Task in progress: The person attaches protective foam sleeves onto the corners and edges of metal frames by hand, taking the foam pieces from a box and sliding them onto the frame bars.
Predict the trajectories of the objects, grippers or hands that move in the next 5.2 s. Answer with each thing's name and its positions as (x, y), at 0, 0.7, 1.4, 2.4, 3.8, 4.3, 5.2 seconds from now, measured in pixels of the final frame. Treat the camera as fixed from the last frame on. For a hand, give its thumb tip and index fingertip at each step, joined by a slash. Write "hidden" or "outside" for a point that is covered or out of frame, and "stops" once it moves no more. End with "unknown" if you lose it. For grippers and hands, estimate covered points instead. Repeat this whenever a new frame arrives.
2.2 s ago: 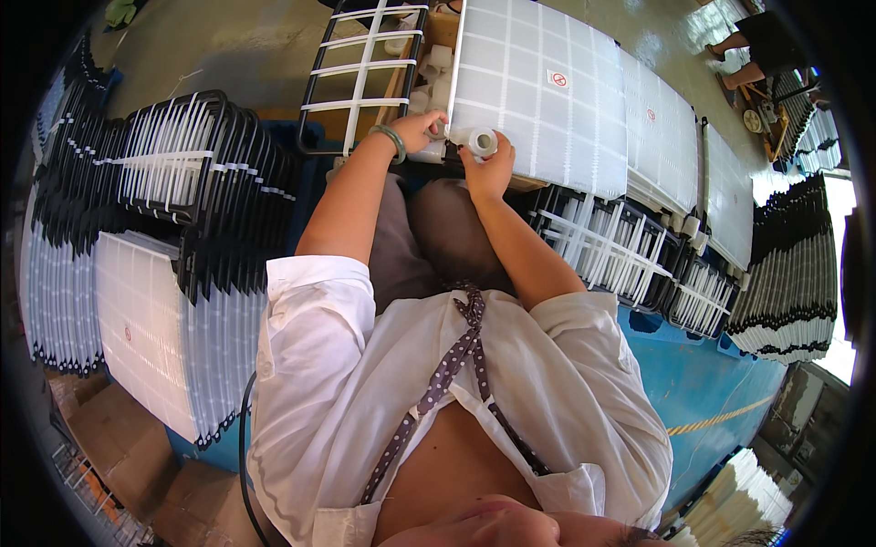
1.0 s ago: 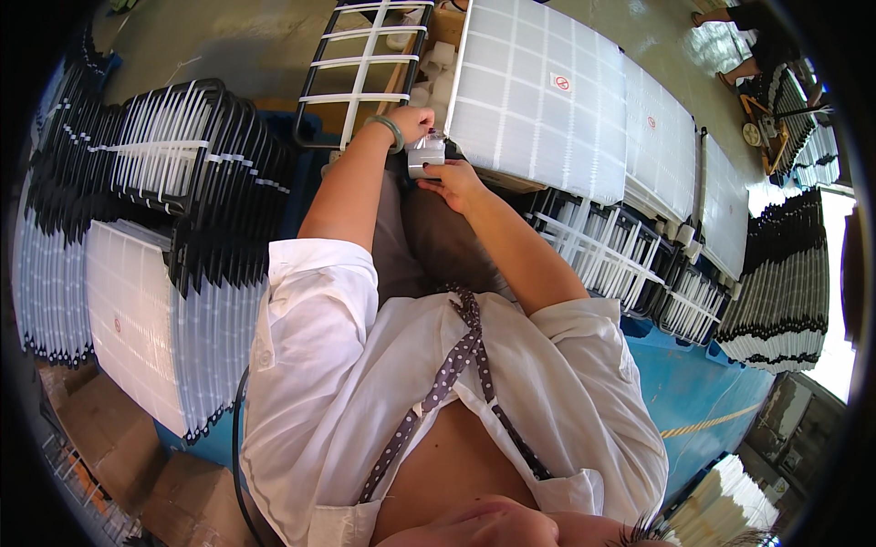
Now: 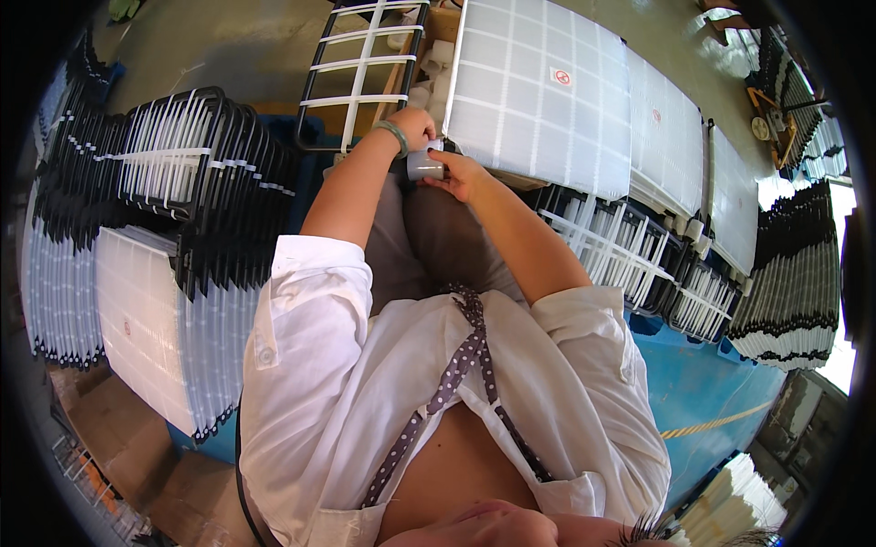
small roll of clear wrapping film: (426, 165) (424, 169) (427, 162) (434, 139) (431, 148) (435, 148) (439, 150)
left hand: (422, 138)/(434, 133) (432, 149)/(426, 141) (439, 140)/(430, 135) (440, 148)/(431, 129) (425, 158)/(432, 139) stops
right hand: (430, 152)/(427, 156) (427, 159)/(429, 156) (426, 174)/(439, 155) (432, 157)/(435, 153) (429, 155)/(430, 140) (430, 166)/(431, 138) (433, 173)/(431, 144)

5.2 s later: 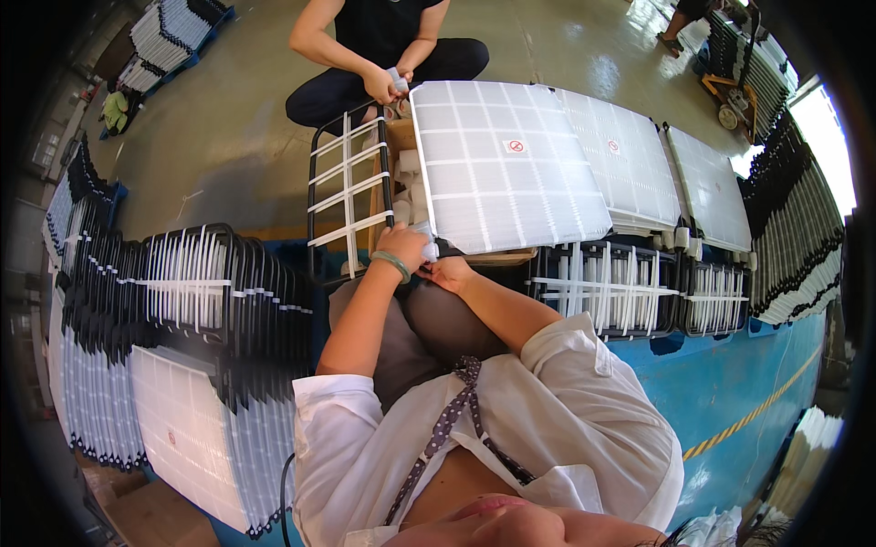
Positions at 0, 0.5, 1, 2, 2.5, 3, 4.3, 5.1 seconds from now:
small roll of clear wrapping film: (428, 252) (426, 252) (423, 252) (415, 237) (424, 257) (428, 267) (428, 265) (432, 246)
left hand: (420, 257)/(423, 245) (420, 248)/(417, 243) (420, 252)/(418, 226) (420, 252)/(412, 220) (422, 271)/(423, 235) (428, 284)/(425, 245) (423, 239)/(418, 233) (420, 220)/(412, 209)
right hand: (429, 272)/(421, 247) (433, 269)/(421, 247) (430, 266)/(422, 249) (434, 245)/(429, 242) (453, 230)/(432, 236) (443, 255)/(433, 246) (433, 270)/(429, 245) (432, 258)/(438, 235)

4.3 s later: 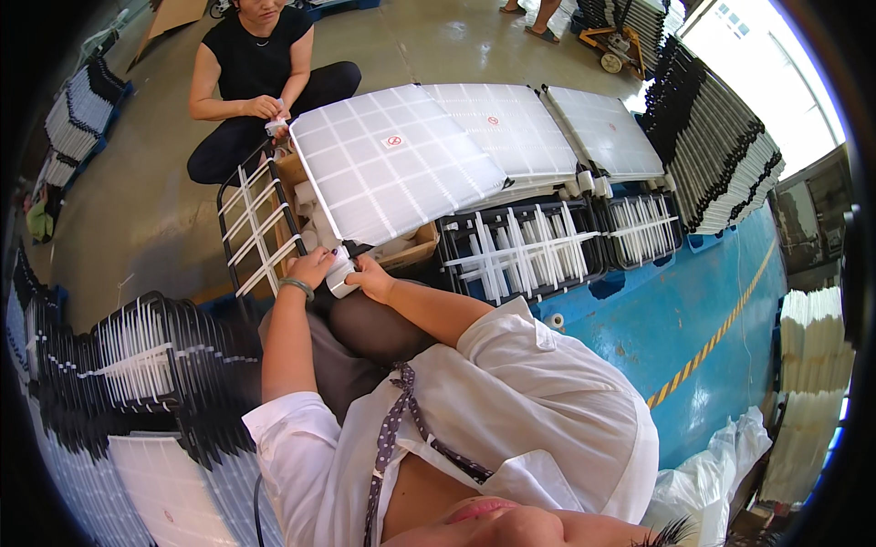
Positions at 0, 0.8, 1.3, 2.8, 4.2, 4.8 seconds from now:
small roll of clear wrapping film: (341, 279) (340, 261) (340, 260) (322, 255) (325, 259) (314, 256)
left hand: (330, 257)/(326, 254) (320, 238)/(311, 231) (318, 241)/(310, 235) (320, 250)/(309, 250) (322, 237)/(314, 230) (320, 274)/(307, 242)
right hand: (346, 282)/(336, 260) (342, 271)/(344, 250) (343, 259)/(348, 249) (330, 256)/(330, 253) (331, 267)/(326, 259) (338, 281)/(329, 273)

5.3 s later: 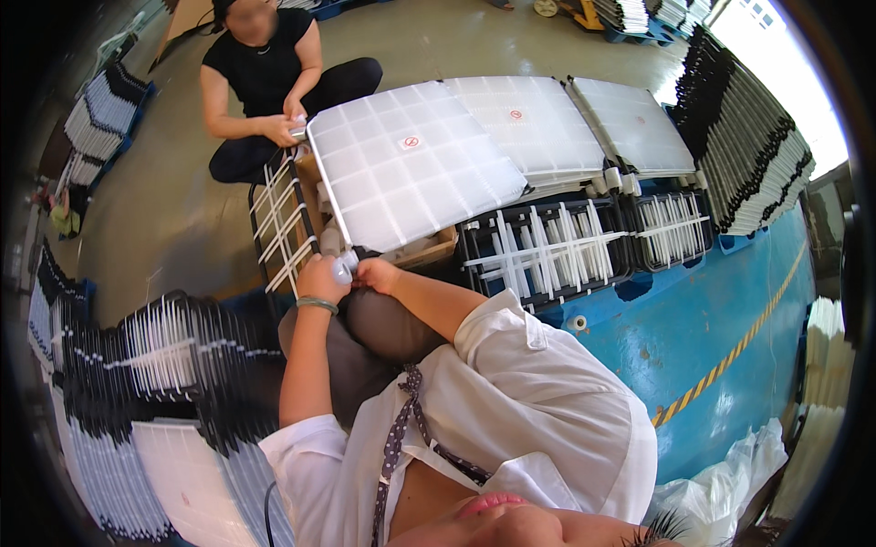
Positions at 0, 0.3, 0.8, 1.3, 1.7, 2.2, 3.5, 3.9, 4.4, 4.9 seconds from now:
small roll of clear wrapping film: (341, 271) (348, 279) (375, 386) (391, 361) (399, 360) (406, 353) stops
left hand: (341, 284)/(330, 270) (350, 298)/(342, 282) (388, 401)/(387, 367) (407, 378)/(395, 349) (411, 376)/(407, 351) (416, 359)/(403, 327) (404, 344)/(405, 327) stops
right hand: (350, 275)/(346, 275) (355, 255)/(346, 260) (357, 246)/(346, 256) (367, 246)/(354, 255) stops

